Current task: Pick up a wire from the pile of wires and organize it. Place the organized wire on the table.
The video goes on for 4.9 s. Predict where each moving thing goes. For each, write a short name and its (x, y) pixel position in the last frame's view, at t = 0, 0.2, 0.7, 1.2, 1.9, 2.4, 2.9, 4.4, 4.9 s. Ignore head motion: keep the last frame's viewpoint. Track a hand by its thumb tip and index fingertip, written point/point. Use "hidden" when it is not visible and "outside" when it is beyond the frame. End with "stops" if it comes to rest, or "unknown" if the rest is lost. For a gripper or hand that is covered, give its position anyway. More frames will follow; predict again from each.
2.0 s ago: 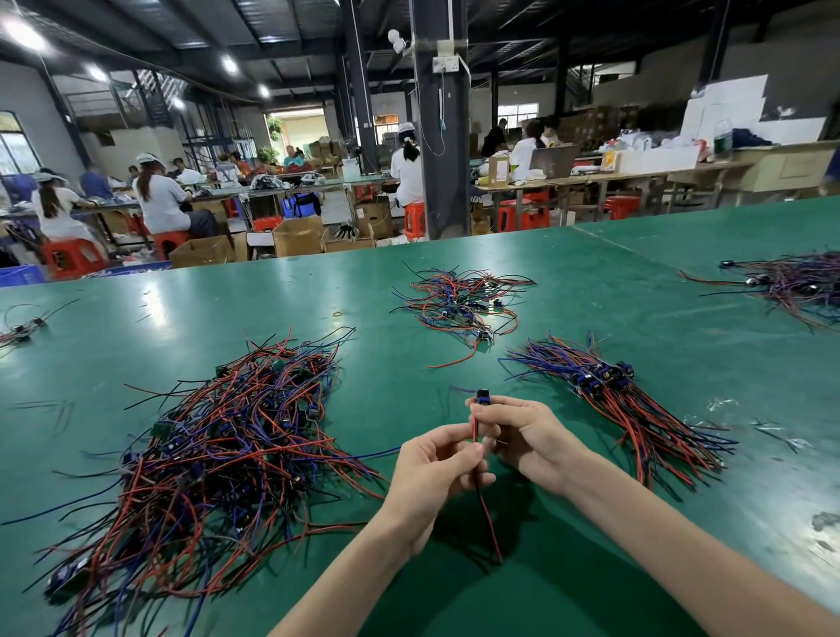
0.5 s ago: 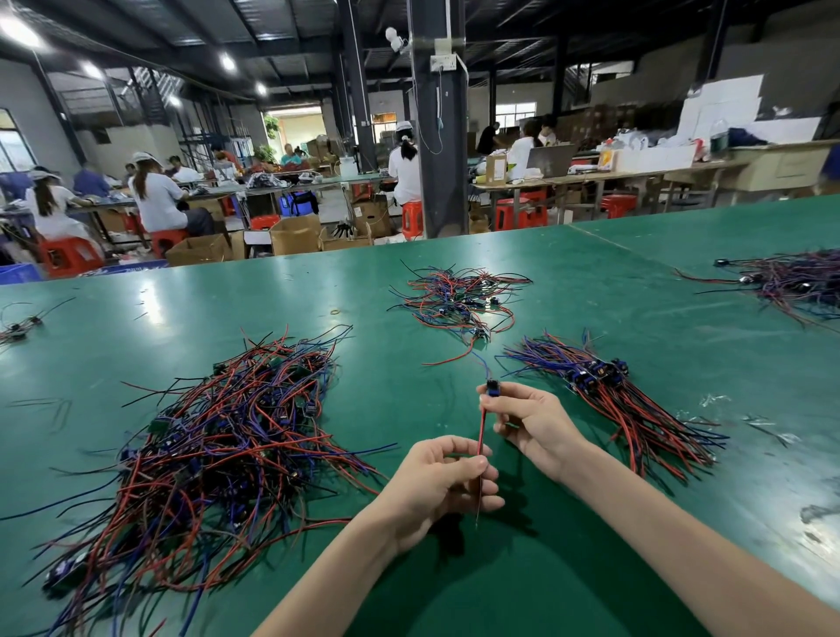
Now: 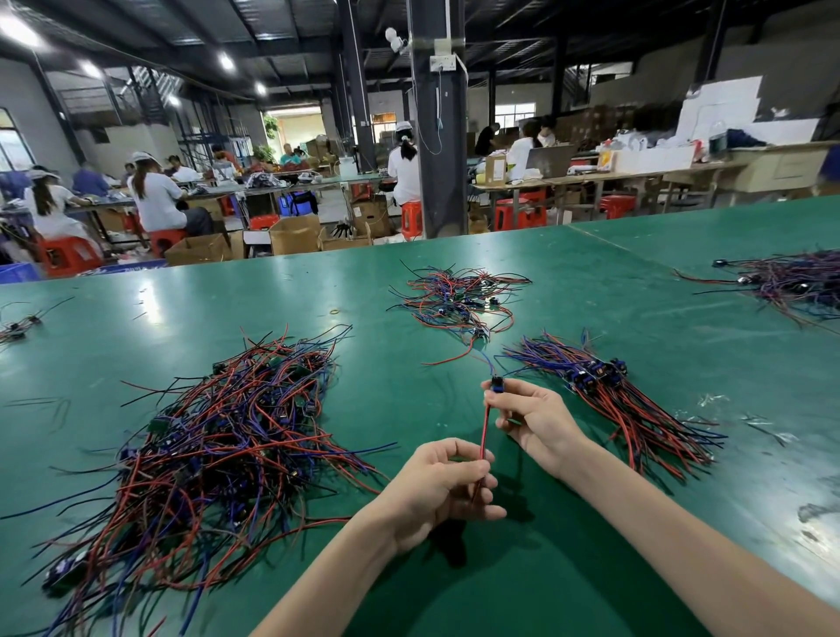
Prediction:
small circuit module with red, blue and black wires: (496, 386) (497, 386) (503, 381) (512, 357) (602, 365) hidden hidden hidden hidden
left hand: (489, 464)/(489, 464) (484, 466)/(483, 470) (495, 475)/(507, 492) (512, 479)/(524, 504) (513, 483)/(528, 496) (292, 384)/(295, 364) (300, 387)/(309, 380) (448, 431)/(448, 449) (442, 414)/(466, 413)
right hand: (480, 400)/(481, 387) (482, 401)/(482, 388) (489, 396)/(488, 384) (500, 370)/(494, 360) (618, 376)/(613, 358) (523, 419)/(504, 395) (498, 433)/(479, 415) (480, 437)/(455, 405) (473, 423)/(456, 407)

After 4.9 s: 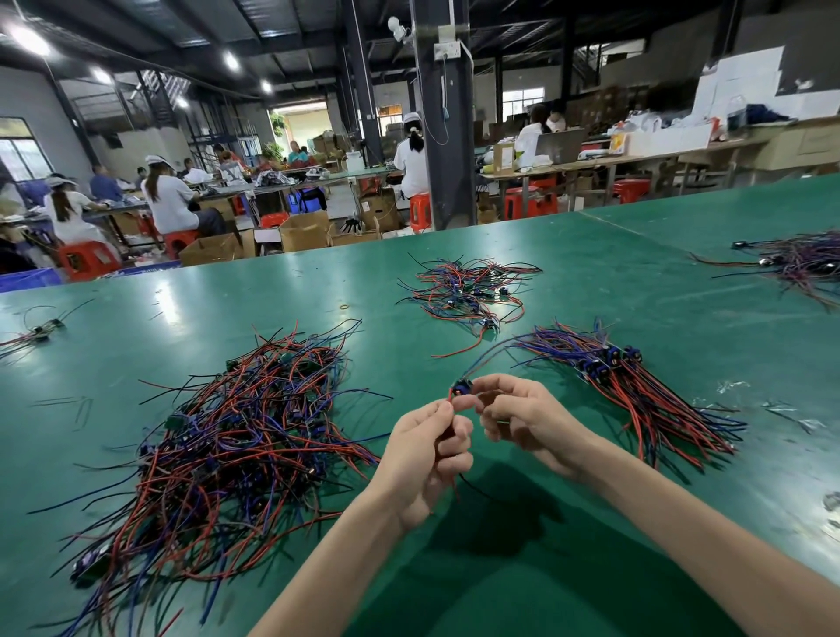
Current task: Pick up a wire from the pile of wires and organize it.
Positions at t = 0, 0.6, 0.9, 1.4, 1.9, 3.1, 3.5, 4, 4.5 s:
small circuit module with red, blue and black wires: (461, 389) (478, 411) (459, 425) (455, 426) (458, 424) (461, 423) (463, 427) (466, 419) (469, 420)
left hand: (451, 405)/(475, 403) (455, 410)/(469, 433) (460, 413)/(466, 414) (452, 411)/(444, 409) (449, 407)/(441, 421) (434, 395)/(438, 411) (439, 398)/(419, 421) (421, 381)/(404, 399) (399, 375)/(386, 387)
right hand: (483, 414)/(466, 398) (471, 400)/(465, 406) (452, 436)/(447, 441) (450, 433)/(453, 433) (465, 425)/(452, 430) (461, 426)/(469, 443) (463, 428)/(473, 442) (465, 418)/(480, 431) (469, 420)/(481, 433)

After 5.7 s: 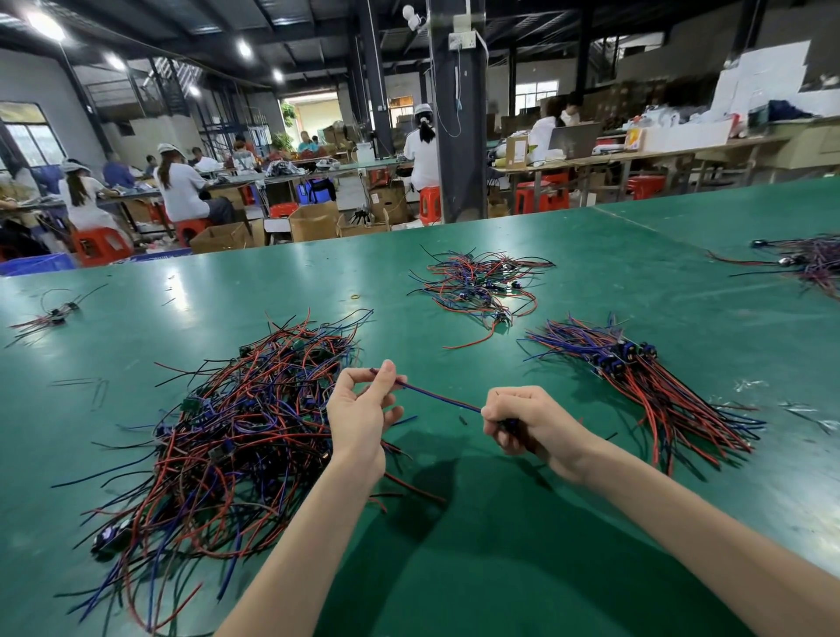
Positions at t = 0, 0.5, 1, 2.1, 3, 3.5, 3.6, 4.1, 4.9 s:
small circuit module with red, blue and black wires: (483, 411) (487, 409) (489, 409) (469, 413) (463, 402) (462, 412) (460, 408) (449, 400) (417, 385)
left hand: (390, 362)/(376, 376) (385, 356)/(379, 375) (382, 358)/(380, 374) (338, 345)/(341, 362) (452, 387)/(460, 391) (463, 391)/(460, 405) (458, 388)/(458, 403) (442, 379)/(452, 400) (408, 367)/(421, 381)
right hand: (481, 412)/(496, 422) (485, 409)/(499, 420) (487, 410)/(503, 422) (470, 427)/(459, 428) (470, 417)/(476, 421) (469, 423)/(475, 428) (469, 423)/(476, 427) (466, 418)/(467, 422) (470, 425)/(468, 432)

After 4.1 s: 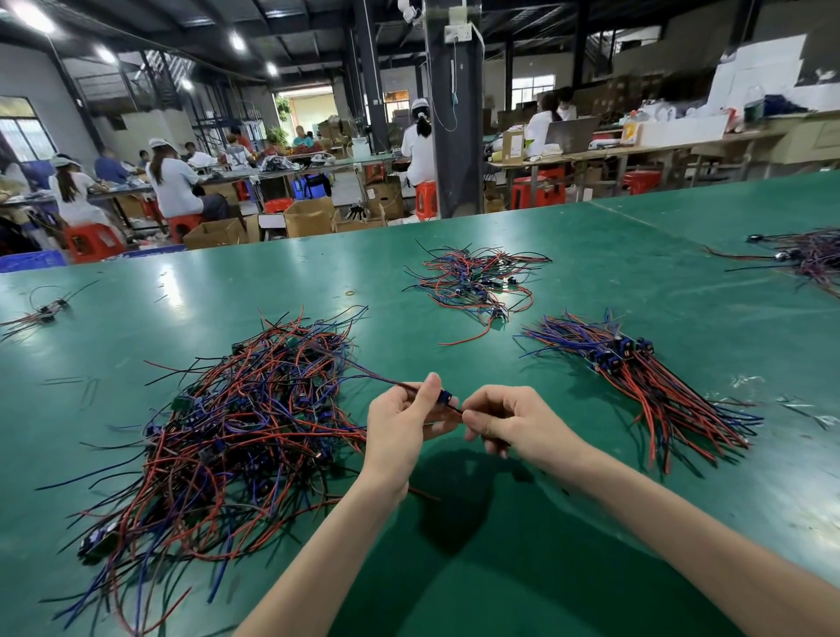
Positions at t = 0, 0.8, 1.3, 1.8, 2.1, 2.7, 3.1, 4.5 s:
small circuit module with red, blue and black wires: (444, 398) (411, 382) (396, 380) (376, 374) (369, 371) (361, 375) (363, 377) (382, 383)
left hand: (436, 376)/(447, 398) (402, 364)/(414, 378) (385, 361)/(393, 378) (365, 356)/(375, 370) (355, 354)/(369, 366) (351, 360)/(363, 365) (353, 364)/(360, 367) (369, 366)/(385, 377)
right hand: (461, 415)/(461, 420) (464, 422)/(462, 430) (472, 426)/(460, 432) (488, 420)/(472, 428) (478, 430)/(471, 437) (478, 403)/(482, 410) (479, 405)/(473, 406) (476, 437)/(480, 441)

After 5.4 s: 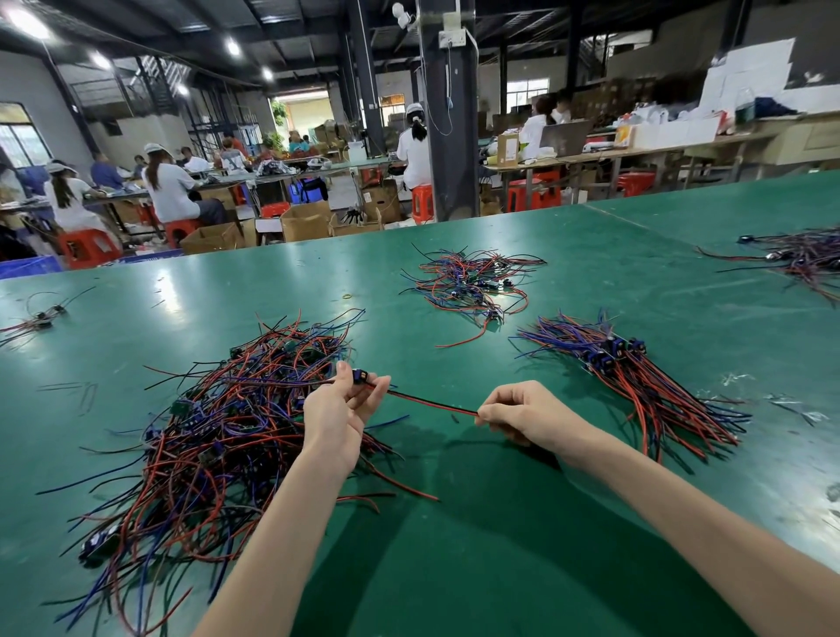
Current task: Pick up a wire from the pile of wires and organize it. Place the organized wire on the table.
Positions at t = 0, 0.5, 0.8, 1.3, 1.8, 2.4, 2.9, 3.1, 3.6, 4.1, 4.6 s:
small circuit module with red, blue and black wires: (360, 377) (367, 377) (378, 379) (437, 406) (451, 390) (607, 348) hidden hidden hidden hidden hidden
small circuit module with red, blue and black wires: hidden hidden hidden hidden hidden hidden hidden hidden hidden (325, 373) (415, 371)
left hand: (348, 362)/(361, 368) (355, 361)/(368, 371) (368, 363)/(380, 373) (433, 386)/(445, 408) (436, 380)/(454, 394) (434, 383)/(464, 398) (448, 395)/(467, 404) (461, 411)/(467, 407) (392, 377)/(393, 368) (332, 368)/(332, 364) (408, 361)/(407, 358)
right hand: (477, 413)/(479, 426) (489, 400)/(489, 414) (498, 366)/(478, 393) (460, 412)/(467, 434) (463, 421)/(470, 427) (616, 346)/(617, 358) (614, 336)/(611, 330) (563, 367)/(557, 347) (532, 403)/(521, 382) (521, 404)/(513, 389) (509, 400)/(498, 391)

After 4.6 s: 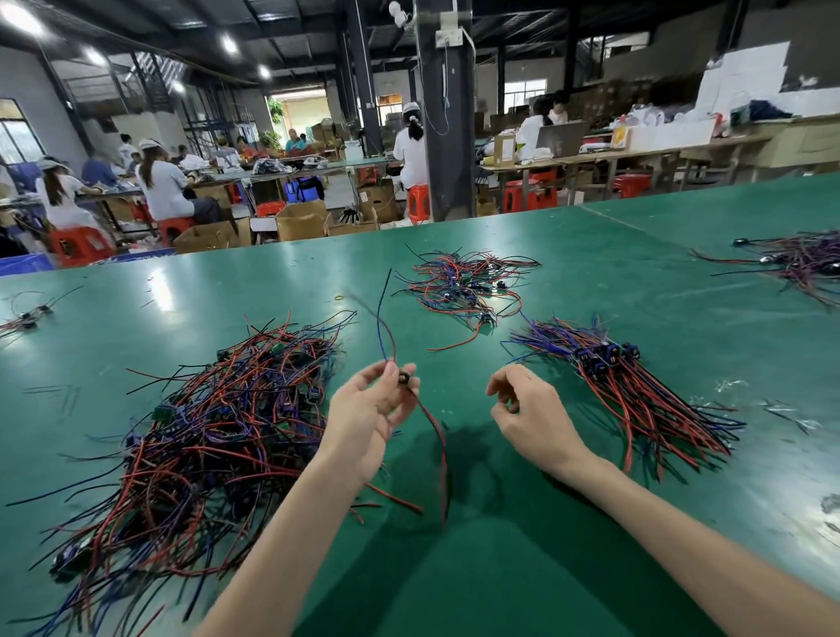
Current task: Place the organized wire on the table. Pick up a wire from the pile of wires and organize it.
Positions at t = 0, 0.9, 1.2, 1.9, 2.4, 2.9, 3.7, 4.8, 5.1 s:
small circuit module with red, blue and black wires: (403, 378) (434, 421) (435, 418) (435, 431) (447, 427) (459, 432) (457, 438) (465, 432) (465, 433)
left hand: (396, 367)/(396, 364) (420, 393)/(433, 401) (422, 392)/(429, 404) (428, 396)/(434, 410) (434, 396)/(433, 416) (390, 377)/(393, 394) (381, 384)/(363, 398) (359, 371)/(372, 384) (358, 378)/(372, 383)
right hand: (500, 408)/(489, 398) (450, 435)/(452, 428) (445, 434)/(449, 424) (440, 432)/(442, 437) (445, 435)/(453, 444) (449, 435)/(457, 445) (448, 447)/(455, 454) (456, 438)/(463, 446) (453, 442)/(461, 446)

